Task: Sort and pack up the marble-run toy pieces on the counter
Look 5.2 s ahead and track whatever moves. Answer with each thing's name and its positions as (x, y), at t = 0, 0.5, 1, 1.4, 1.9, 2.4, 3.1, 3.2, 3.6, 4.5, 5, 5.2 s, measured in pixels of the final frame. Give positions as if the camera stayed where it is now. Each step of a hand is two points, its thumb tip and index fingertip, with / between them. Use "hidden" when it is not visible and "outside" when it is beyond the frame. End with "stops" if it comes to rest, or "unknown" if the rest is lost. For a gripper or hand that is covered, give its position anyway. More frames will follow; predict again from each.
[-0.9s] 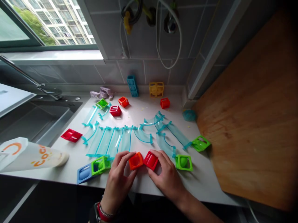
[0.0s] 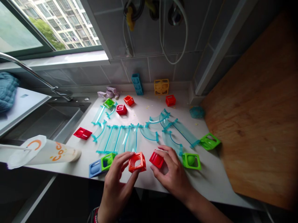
orange cube block: (137, 162) (142, 188) (148, 182) (147, 182) (148, 181) (157, 182) (156, 216) (156, 214) (157, 208) (155, 212) outside outside
orange cube block: (129, 100) (129, 100) (129, 100) (130, 100) (134, 96) (121, 174) (131, 201) (135, 201) (136, 202) (134, 202) outside outside
left hand: (137, 170)/(133, 156) (141, 182)/(141, 171) (133, 151)/(136, 141) (133, 102)/(130, 98) (135, 99)/(132, 95) (122, 184)/(116, 159) outside/(127, 192) outside/(130, 194) outside/(139, 196) outside/(140, 203) outside outside
right hand: (155, 166)/(154, 153) (145, 203)/(144, 177) (146, 195)/(149, 173) (146, 195)/(150, 174) (148, 190)/(151, 171) (153, 181)/(151, 169) outside/(137, 183) outside/(135, 185) (142, 215)/(136, 185) (146, 208)/(139, 194) outside outside

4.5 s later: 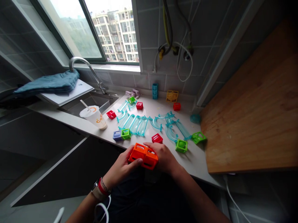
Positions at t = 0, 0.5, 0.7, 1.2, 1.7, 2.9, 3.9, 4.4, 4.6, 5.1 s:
orange cube block: (150, 160) (152, 166) (152, 167) (150, 167) (149, 168) (159, 150) hidden hidden hidden (171, 149)
orange cube block: (138, 154) (137, 161) (138, 166) (135, 167) (134, 170) (150, 140) (170, 146) (177, 140) (176, 140) (173, 138)
orange cube block: (177, 107) (177, 107) (177, 107) (177, 107) (177, 107) (177, 107) (177, 107) (177, 105) (175, 102) (155, 113)
left hand: (142, 159)/(143, 150) (141, 174)/(147, 154) (143, 175)/(148, 158) (141, 176)/(145, 158) (142, 181)/(145, 161) (124, 137)/(124, 129) (174, 107)/(174, 102) (182, 106)/(182, 102) (183, 100)/(183, 99) (153, 109)/(160, 103)
right hand: (146, 156)/(143, 149) (141, 172)/(150, 173) (142, 173)/(148, 172) (138, 168)/(140, 175) (136, 168)/(141, 171) (152, 143)/(147, 140) (167, 141)/(149, 137) (169, 141)/(153, 135) (169, 140)/(153, 134) (165, 139)/(152, 136)

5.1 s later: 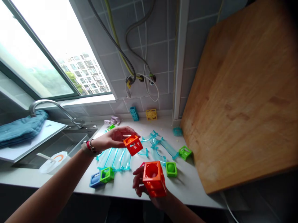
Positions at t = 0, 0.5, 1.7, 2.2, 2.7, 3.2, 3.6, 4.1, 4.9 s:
orange cube block: (157, 187) (154, 185) (154, 178) (154, 175) (153, 180) (156, 181) (157, 178) (153, 178) (153, 165)
orange cube block: (153, 175) (142, 176) (143, 165) (144, 164) (141, 170) (143, 174) (143, 173) (142, 172) (141, 168)
orange cube block: (133, 145) (127, 149) (130, 153) (135, 154) (129, 162) (129, 168) (128, 167) (129, 165) (129, 172)
left hand: (126, 145)/(135, 134) (120, 149)/(131, 138) (132, 146)/(135, 146) (137, 155)/(141, 143) (130, 186)/(142, 154) (134, 190)/(142, 165) (135, 188)/(140, 162) (139, 175)/(137, 160) (127, 159)/(139, 162)
right hand: (147, 177)/(134, 176) (144, 178)/(134, 181) (144, 166)/(141, 170) (146, 164)/(143, 167) (142, 169)/(141, 175) (143, 173)/(140, 180) (145, 169)/(142, 170) (143, 170)/(135, 172) (148, 169)/(150, 156)

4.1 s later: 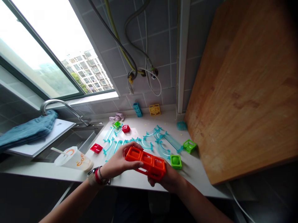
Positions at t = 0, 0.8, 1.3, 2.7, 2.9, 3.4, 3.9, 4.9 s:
orange cube block: (158, 168) (159, 156) (152, 140) (143, 104) (143, 104) (143, 105) (142, 105) (146, 104)
orange cube block: (147, 163) (146, 160) (133, 142) (141, 110) (142, 110) (142, 111) (141, 111) (144, 110)
orange cube block: (134, 157) (135, 164) (125, 144) (140, 115) (141, 115) (140, 115) (141, 116) (143, 115)
left hand: (144, 166)/(142, 153) (132, 151)/(144, 155) (117, 134)/(132, 136) (134, 141)/(142, 146) (136, 142)/(144, 146) (138, 143)/(146, 148) stops
right hand: (148, 161)/(140, 163) (153, 160)/(154, 149) (140, 148)/(146, 132) (142, 108)/(142, 103) (143, 109)/(143, 104) (141, 108)/(141, 105) (139, 108)/(142, 105) (146, 108)/(147, 103)

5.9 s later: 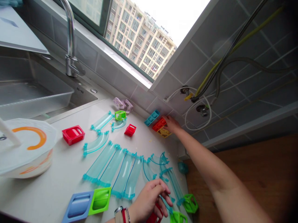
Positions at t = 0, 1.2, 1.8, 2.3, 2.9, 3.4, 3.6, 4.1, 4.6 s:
left hand: (167, 186)/(168, 193) (168, 187)/(168, 194) (168, 187)/(168, 194) (169, 188)/(168, 195) (169, 188)/(169, 196) (169, 188)/(169, 195) (169, 187)/(168, 196) (176, 192)/(173, 196) (163, 121)/(160, 116)
right hand: (164, 128)/(162, 117) (155, 117)/(157, 112) (159, 119)/(159, 115) (161, 119)/(162, 117) (161, 121)/(160, 114) (159, 125)/(160, 119) (159, 126)/(160, 119) (166, 119)/(167, 118) (162, 124)/(163, 120)

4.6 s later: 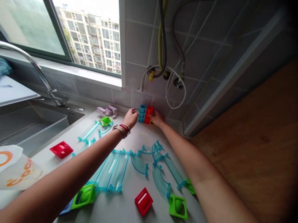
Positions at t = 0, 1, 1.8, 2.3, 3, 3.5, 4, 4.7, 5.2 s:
red cube block: (143, 201) (143, 201) (143, 201) (143, 201) (142, 204) (142, 205) (143, 203) (140, 203) (146, 193)
red cube block: (117, 132) (117, 132) (117, 132) (117, 132) (117, 132) (117, 132) (117, 132) (119, 129) outside
left hand: (139, 112)/(138, 109) (146, 119)/(144, 112) unknown
right hand: (149, 115)/(150, 111) (153, 119)/(153, 113) (154, 118)/(156, 114) (167, 117)/(169, 113) (140, 214)/(144, 193) (154, 208)/(150, 190) (153, 211)/(147, 197) outside/(142, 191) (146, 198)/(144, 183)

